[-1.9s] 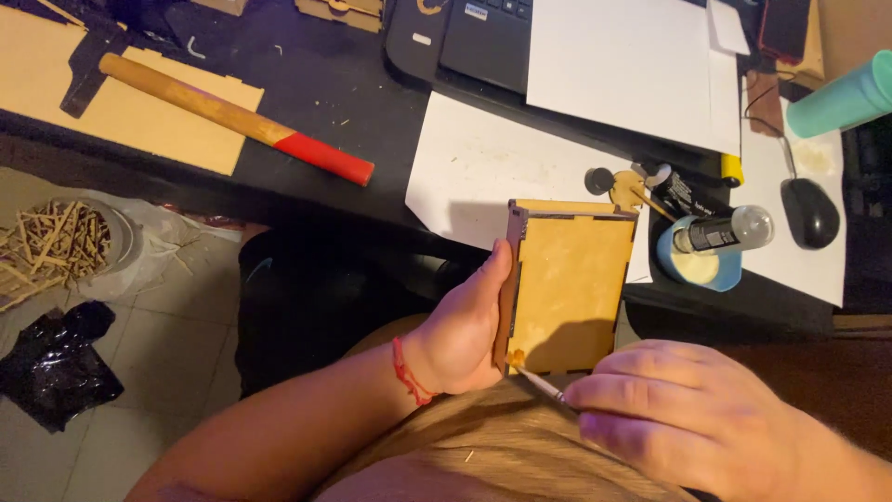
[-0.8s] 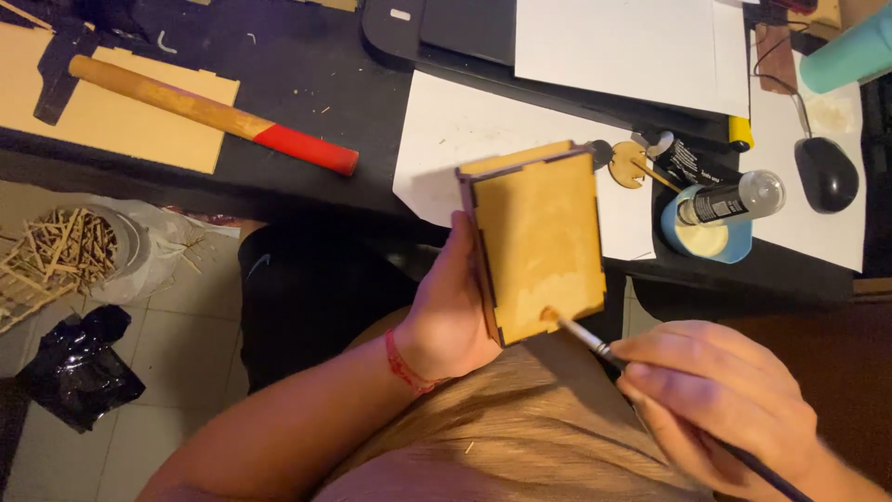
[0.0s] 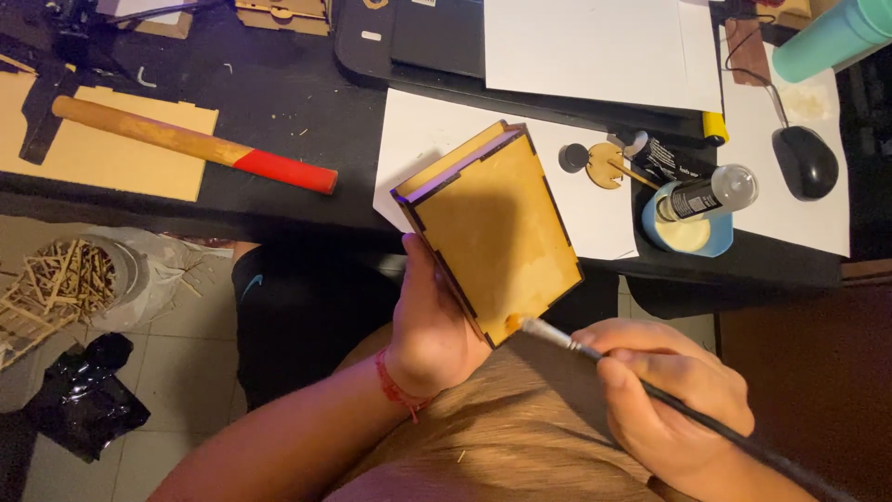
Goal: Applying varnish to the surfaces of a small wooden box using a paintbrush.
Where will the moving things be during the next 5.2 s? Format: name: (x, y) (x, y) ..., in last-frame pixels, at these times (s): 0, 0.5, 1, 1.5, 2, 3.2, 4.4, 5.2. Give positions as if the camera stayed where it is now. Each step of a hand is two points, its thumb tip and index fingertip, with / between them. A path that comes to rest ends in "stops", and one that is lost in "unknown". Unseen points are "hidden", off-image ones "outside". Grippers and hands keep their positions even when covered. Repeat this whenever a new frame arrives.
small wooden box: (489, 230) (483, 231) (479, 232) (471, 231) (471, 228) (476, 238) (472, 232) (484, 246)
black-handled paintbrush: (680, 407) (649, 419) (616, 416) (706, 375) (633, 419) (726, 376) (613, 409) (683, 368)
left hand: (412, 237)/(481, 202) (405, 241)/(474, 202) (403, 248)/(470, 197) (403, 254)/(463, 195) (409, 259)/(468, 206) (405, 267)/(466, 203) (406, 265)/(460, 202) (408, 253)/(491, 197)
right hand: (608, 360)/(619, 374) (601, 376)/(611, 398) (586, 381)/(623, 422) (631, 316)/(635, 350) (572, 369)/(589, 380) (642, 323)/(648, 342) (583, 347)/(565, 343) (625, 296)/(618, 305)

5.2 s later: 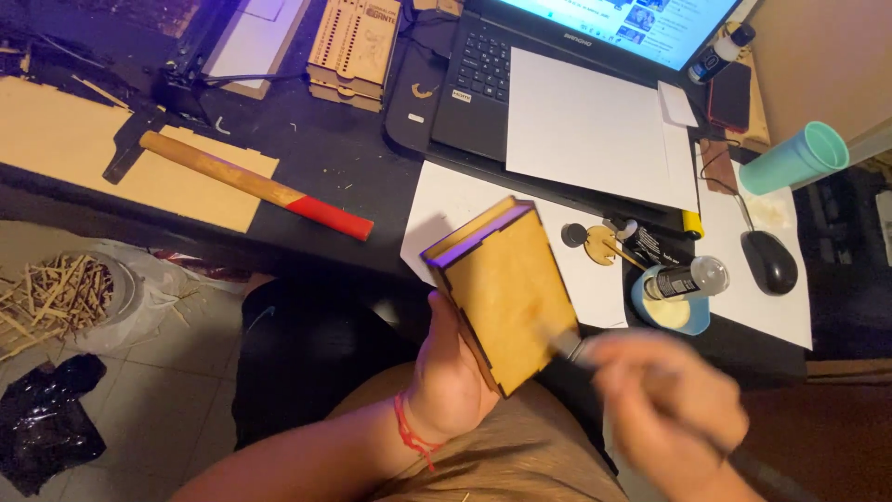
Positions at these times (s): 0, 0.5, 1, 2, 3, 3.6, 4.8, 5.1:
small wooden box: (502, 294) (539, 322) (547, 344) (542, 333) (548, 343) (557, 352) (555, 346) (549, 346)
black-handled paintbrush: (669, 414) (762, 355) (749, 427) (759, 422) (737, 385) (716, 404) (696, 428) (682, 375)
left hand: (437, 293)/(510, 254) (470, 277)/(561, 286) (482, 295)/(572, 310) (475, 280)/(571, 303) (487, 293)/(581, 313) (495, 303)/(585, 332) (496, 298)/(589, 317) (496, 297)/(587, 316)
right hand: (620, 348)/(614, 355) (664, 344)/(668, 347) (652, 375)/(655, 351) (682, 410)/(731, 414) (652, 369)/(667, 367) (627, 378)/(665, 375) (589, 410)/(587, 392) (601, 369)/(602, 359)

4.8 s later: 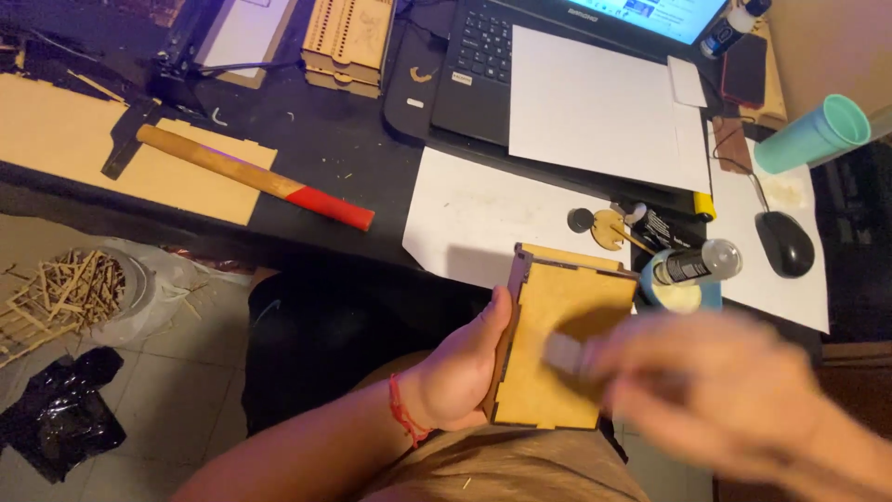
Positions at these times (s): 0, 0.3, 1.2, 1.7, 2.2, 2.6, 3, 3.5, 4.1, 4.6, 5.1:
small wooden box: (563, 339) (557, 339) (560, 332) (546, 321) (498, 273) (499, 264) (494, 257) (497, 260) (490, 257) (497, 264) (499, 272)
black-handled paintbrush: (711, 425) (697, 370) (685, 457) (713, 425) (652, 427) (687, 386) (594, 414) (649, 370) (614, 364) (666, 333) (626, 373)
left hand: (502, 291)/(598, 308) (502, 289)/(596, 307) (500, 280)/(611, 299) (478, 273)/(564, 279) (419, 287)/(477, 247) (423, 288)/(484, 239) (418, 287)/(477, 233) (419, 283)/(496, 234) (415, 282)/(499, 222) (422, 284)/(501, 228) (436, 292)/(514, 233)
right hand: (599, 405)/(597, 387) (611, 363)/(612, 353) (618, 434)/(602, 400) (636, 397)/(620, 368) (633, 407)/(611, 409) (634, 354)/(620, 384) (596, 378)/(607, 415) (625, 321)/(609, 357) (584, 310)/(566, 334) (598, 280)/(591, 310) (569, 314)/(577, 357)

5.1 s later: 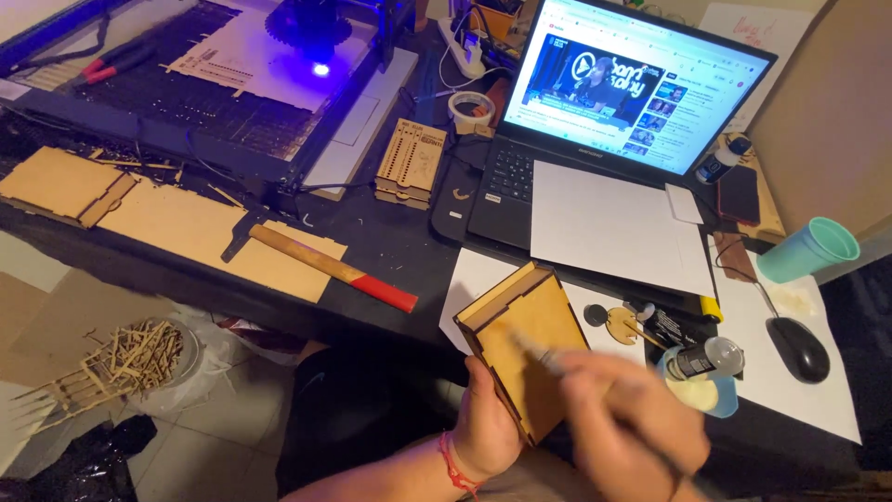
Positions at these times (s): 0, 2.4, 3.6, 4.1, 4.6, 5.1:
small wooden box: (523, 349) (495, 225) (536, 238) (560, 263) (554, 268) (565, 277)
black-handled paintbrush: (620, 424) outside hidden (803, 431) (772, 411) (823, 414)
left hand: (470, 361)/(535, 318) (411, 231)/(467, 197) (516, 265)/(516, 258) (526, 282)/(525, 276) (513, 289)/(521, 283) (528, 292)/(518, 291)
right hand: (574, 374)/(583, 412) outside unknown

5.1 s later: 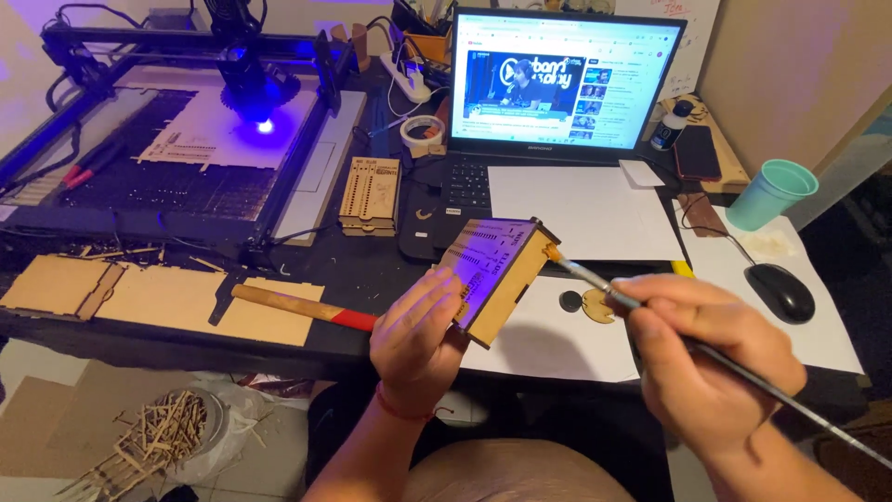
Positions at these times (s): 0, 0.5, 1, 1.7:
small wooden box: (499, 278) (496, 279) (466, 269) (483, 275)
black-handled paintbrush: (718, 357) (692, 402) (666, 421) (685, 416)
left hand: (470, 298)/(458, 299) (466, 303)/(458, 303) (462, 302)/(468, 315) (477, 320)/(483, 322)
right hand: (639, 316)/(651, 321) (607, 341)/(612, 351) (607, 400)/(618, 391) (627, 397)/(642, 391)

